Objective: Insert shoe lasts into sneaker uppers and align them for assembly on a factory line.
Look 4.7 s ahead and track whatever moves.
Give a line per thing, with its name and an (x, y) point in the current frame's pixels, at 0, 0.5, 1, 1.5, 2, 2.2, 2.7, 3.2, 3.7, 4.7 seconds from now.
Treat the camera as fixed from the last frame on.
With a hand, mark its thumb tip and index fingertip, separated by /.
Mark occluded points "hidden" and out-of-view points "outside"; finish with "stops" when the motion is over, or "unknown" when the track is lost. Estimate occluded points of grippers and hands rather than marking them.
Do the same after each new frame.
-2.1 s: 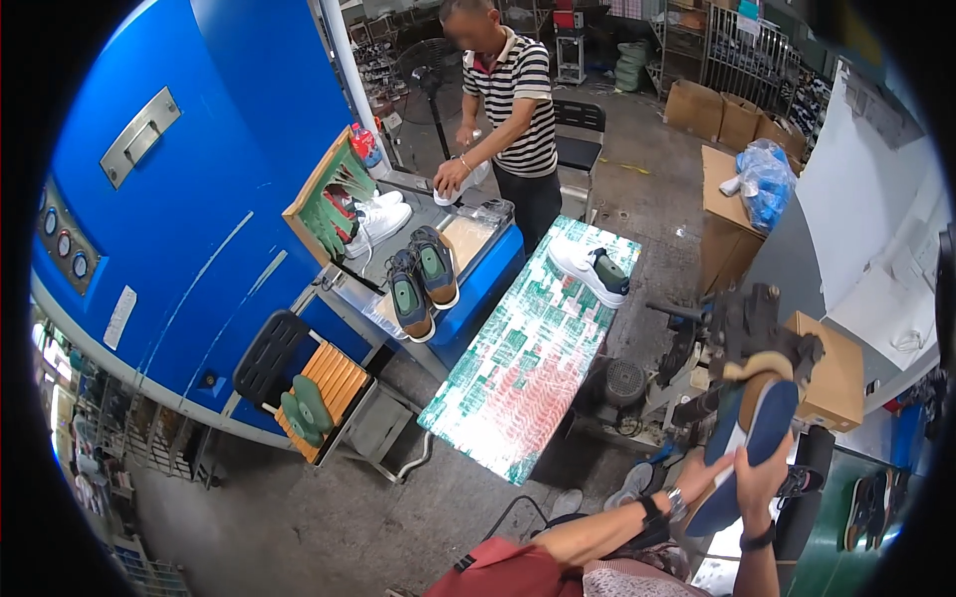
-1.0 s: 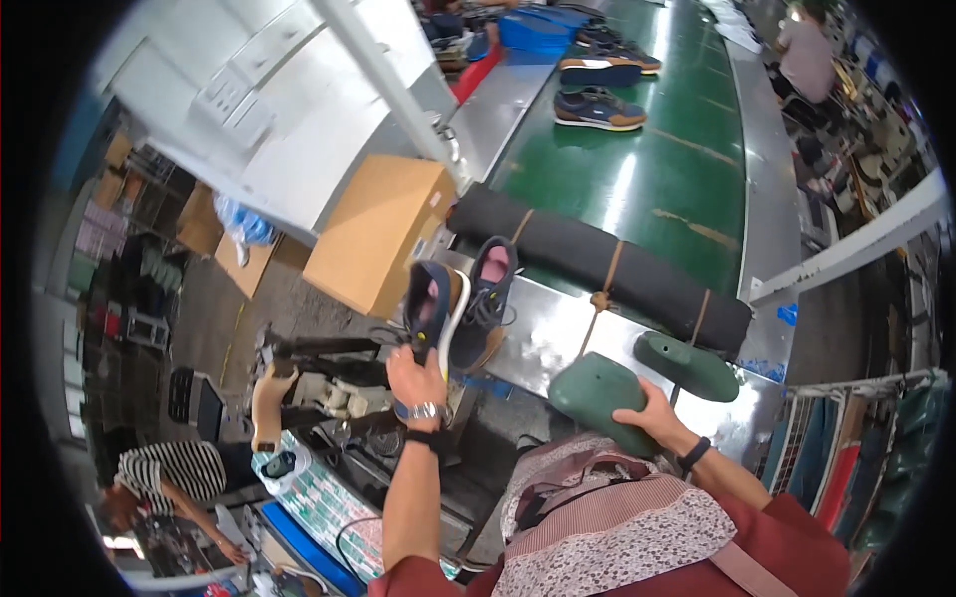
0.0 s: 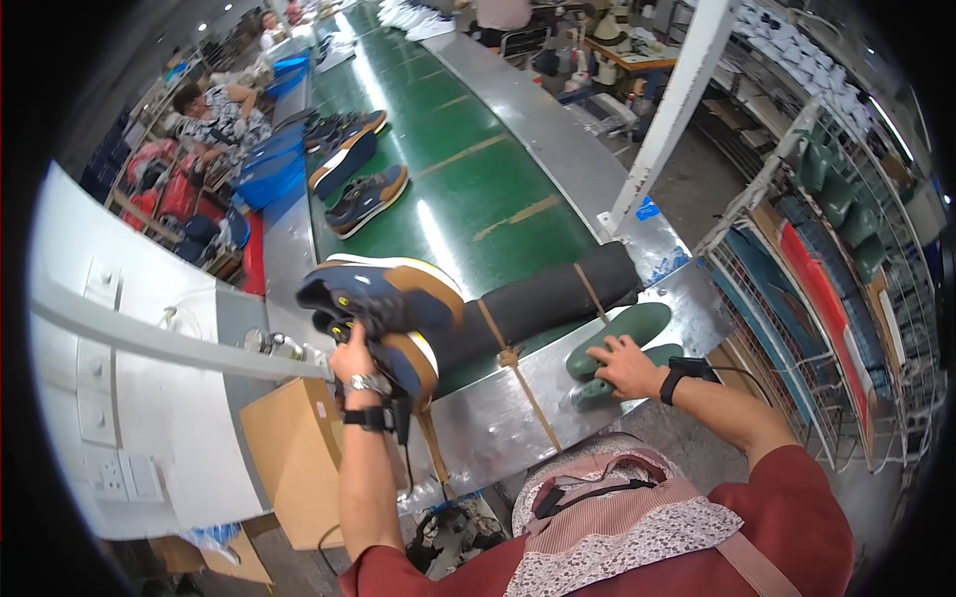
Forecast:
navy and tan sneaker: (391, 355) (395, 276) stops
navy and tan sneaker: (381, 293) (377, 236) stops
green shoe last: (624, 379) (637, 373) (762, 377) (865, 276) hidden hidden hidden hidden hidden hidden
green shoe last: (618, 339) (603, 345) (735, 340) (854, 256) hidden hidden hidden hidden hidden hidden
navy and tan sneaker: outside outside outside outside outside outside outside outside outside (544, 581)
navy and tan sneaker: outside outside outside outside outside outside outside outside outside (560, 388)
green shoe last: outside outside outside outside outside outside outside outside outside (629, 482)
left hand: (364, 321)/(367, 341) (586, 360)/(574, 353) (756, 389)/(734, 333) (878, 308)/(884, 283) (640, 550)/(624, 547) outside outside outside outside outside/(510, 564)
right hand: (618, 391)/(609, 381) (593, 416)/(637, 399) (757, 437)/(761, 396) (887, 286)/(873, 289) (722, 422)/(713, 416) (662, 538)/(649, 537) outside outside outside (534, 595)/(474, 563)

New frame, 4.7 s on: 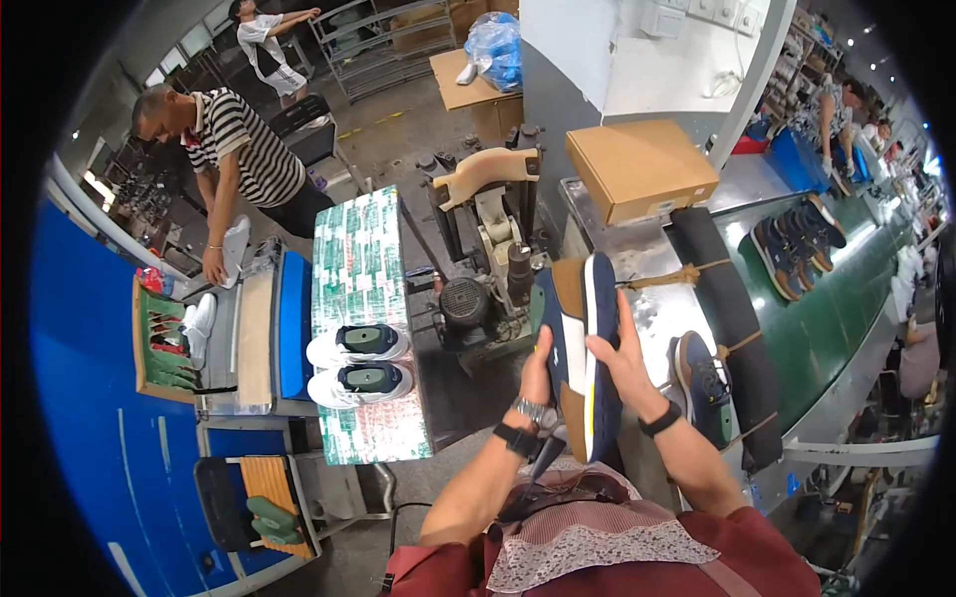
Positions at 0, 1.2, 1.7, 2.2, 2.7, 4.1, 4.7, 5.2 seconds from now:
navy and tan sneaker: (577, 355) (543, 267) (581, 286) (573, 276) (556, 267) (516, 426) (609, 319) (707, 304)
green shoe last: (538, 310) hidden (529, 257) (522, 244) hidden (505, 281) (780, 374) (735, 472)
left hand: (542, 326)/(573, 330) (505, 263)/(541, 248) (545, 274)/(574, 275) (533, 266)/(568, 269) (526, 272)/(556, 264) (478, 440)/(480, 410) (597, 321)/(582, 298) (669, 373)/(708, 355)
right hand: (592, 338)/(618, 289) (505, 250)/(533, 190) (572, 267)/(597, 209) (565, 253)/(585, 195) (506, 254)/(533, 189) (517, 265)/(497, 275) (738, 405)/(789, 392) (706, 472)/(732, 477)

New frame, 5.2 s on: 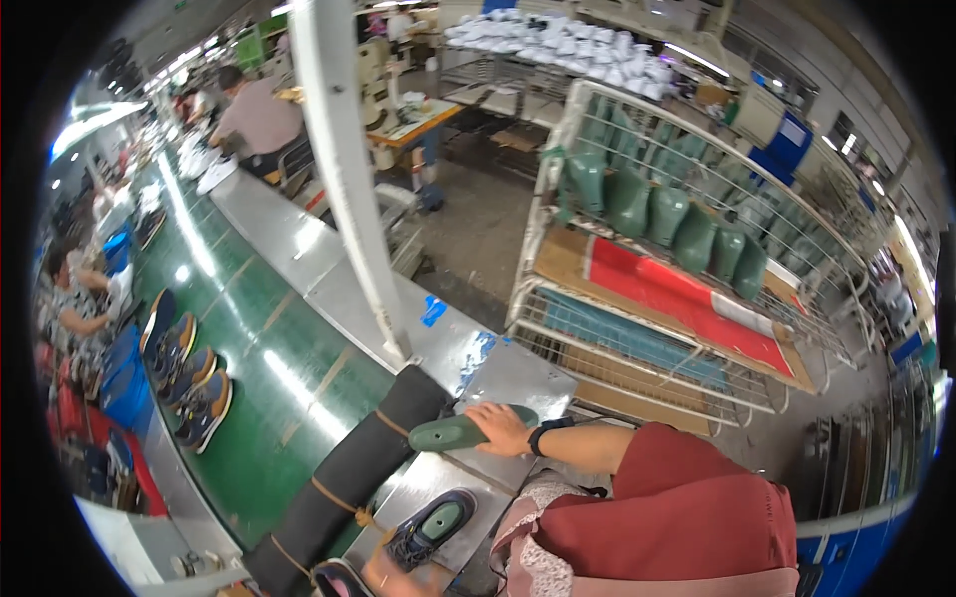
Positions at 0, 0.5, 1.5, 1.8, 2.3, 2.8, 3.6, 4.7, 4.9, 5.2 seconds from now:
navy and tan sneaker: (341, 579) outside outside outside outside outside outside (256, 465) (225, 410) (225, 410)
navy and tan sneaker: (427, 531) (430, 559) outside outside outside outside outside (272, 501) (255, 455) (255, 455)
green shoe last: (466, 430) hidden hidden hidden hidden (471, 436) (471, 436) (502, 430) (480, 449) (464, 445)
green shoe last: (441, 521) (411, 566) hidden hidden outside outside (435, 533) (489, 474) (511, 472) (500, 471)
left hand: (424, 571)/(382, 550) (451, 568)/(417, 571) outside outside outside outside outside (230, 502)/(253, 515) (312, 477)/(318, 483) (453, 473)/(449, 470)
right hand: (480, 448)/(468, 412) (417, 477)/(393, 464) unknown

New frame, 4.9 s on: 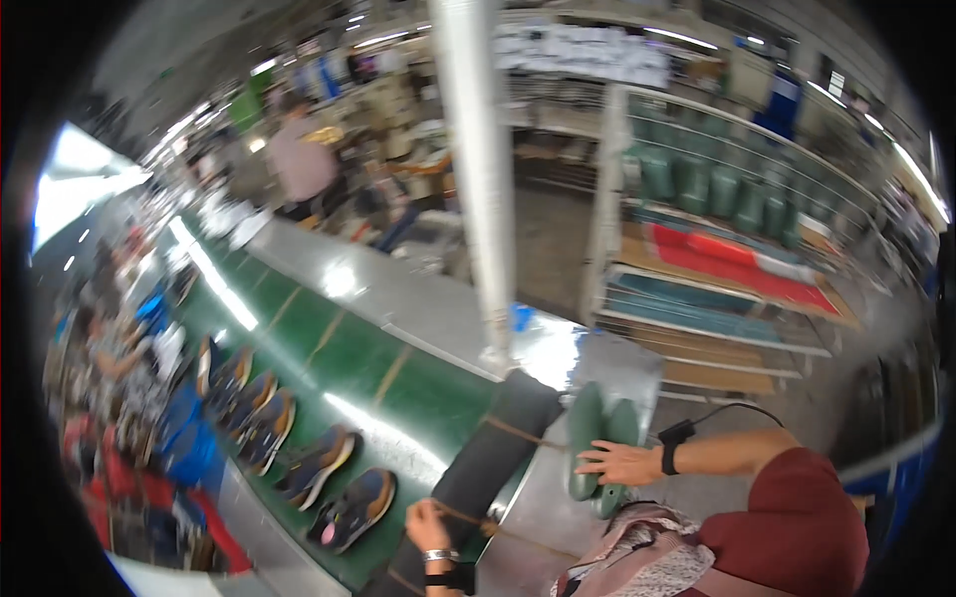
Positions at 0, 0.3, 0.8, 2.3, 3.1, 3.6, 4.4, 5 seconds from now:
green shoe last: (584, 440) (568, 442) (684, 394) (799, 170) stops
green shoe last: (617, 455) (608, 458) (706, 405) (821, 186) stops
white wire rack cart: (724, 246) (724, 246) (724, 246) (728, 231) (759, 253) (779, 236) (799, 227) (820, 220)
left hand: (428, 501)/(433, 506) (562, 468)/(555, 469) (711, 441)/(673, 412) (552, 183)/(547, 185) (733, 218)/(703, 207) (694, 145)/(680, 151) (885, 287)/(882, 261) (881, 292)/(876, 288)
right hand: (618, 482)/(603, 483) (612, 480)/(625, 465) (743, 438)/(724, 419) (854, 297)/(849, 296) (886, 319)/(881, 315) (874, 296)/(871, 292) (853, 277)/(839, 274) (872, 271)/(862, 269)

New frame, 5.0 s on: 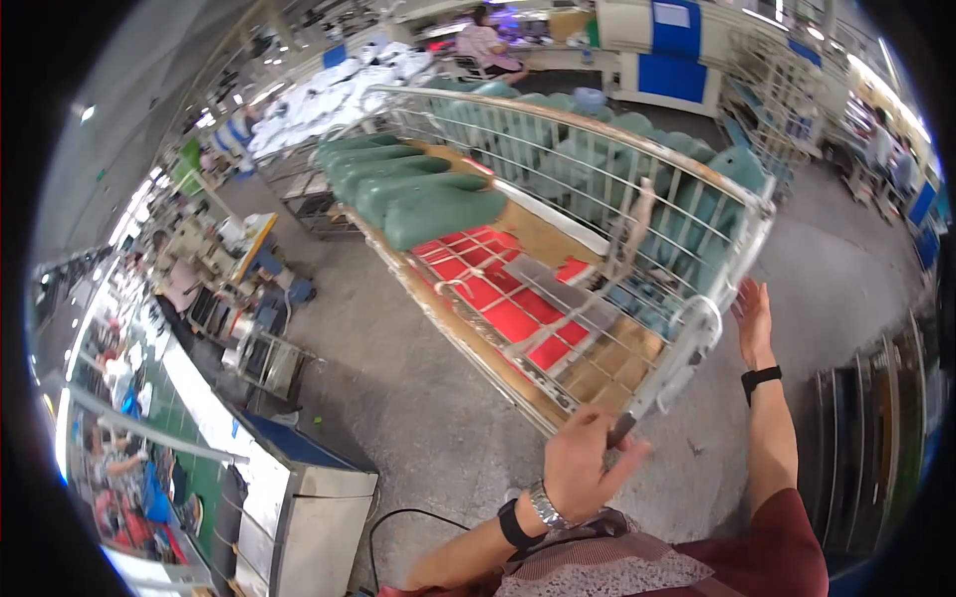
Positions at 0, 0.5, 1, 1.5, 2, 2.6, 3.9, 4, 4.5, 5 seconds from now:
white wire rack cart: (553, 246) (537, 235) (451, 291) (388, 309) (372, 369) (300, 375) (283, 406) (292, 404) (299, 406) (288, 404)
left hand: (640, 447)/(621, 439) (681, 402)/(659, 375) (431, 434)/(424, 412) (216, 413)/(206, 384) (245, 503)/(218, 497) (210, 460)/(201, 460) (193, 401)/(188, 401) (196, 391)/(191, 392) (194, 387)/(188, 389) (220, 417)/(203, 409)
right hand: (760, 297)/(745, 288) (753, 274)/(737, 269) (712, 335)/(703, 318) (327, 477)/(350, 434) (489, 392)/(481, 388) (482, 318)/(478, 308) (456, 294)/(456, 287) (462, 288)/(461, 279) (442, 296)/(441, 290) (438, 274)/(431, 276)

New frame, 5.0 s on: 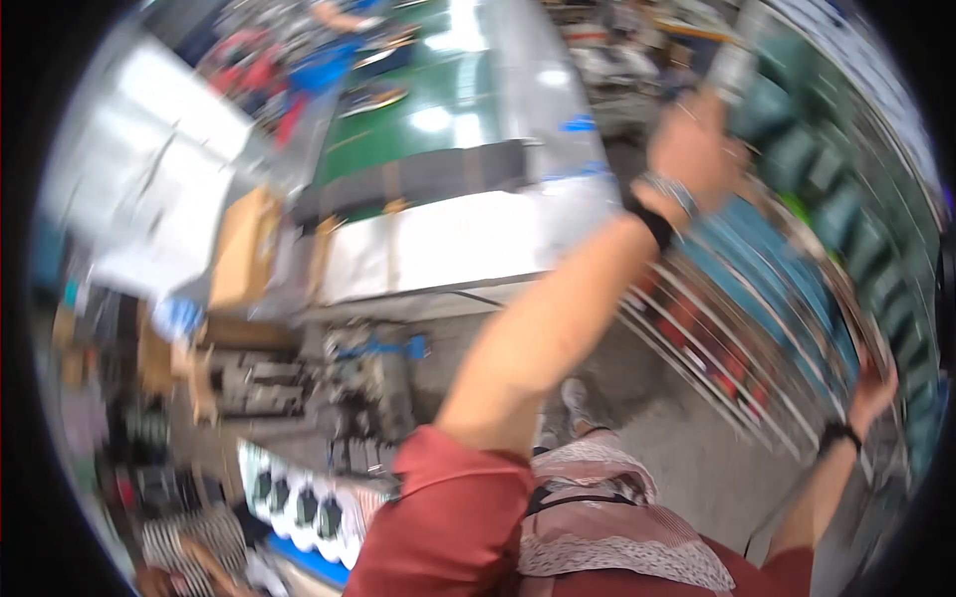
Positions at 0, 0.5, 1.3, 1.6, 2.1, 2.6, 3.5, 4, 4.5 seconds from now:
white wire rack cart: (792, 269) (708, 277) (708, 277) (708, 277) (708, 277) (708, 277) hidden hidden hidden
white sneaker with green last: hidden (347, 530) (349, 529) (353, 535) (370, 533) (391, 510) (312, 320) (305, 400) (298, 379)
white sneaker with green last: hidden (324, 518) (324, 518) (334, 521) (332, 530) (349, 391) (284, 275) stops
left hand: (722, 156)/(705, 115) (479, 499)/(462, 498) (367, 519)/(335, 522) (370, 523)/(342, 529) (389, 524)/(364, 535) (406, 526)/(396, 543) (320, 321)/(312, 343) (310, 387)/(310, 398) (296, 393)/(300, 392)
right hand: (890, 362)/(881, 346) (544, 376)/(536, 369) (307, 478)/(315, 474) (319, 477)/(330, 481) (348, 510)/(329, 505) (374, 389)/(379, 361) (266, 289)/(281, 295) (270, 390)/(239, 379) (239, 356)/(246, 364)

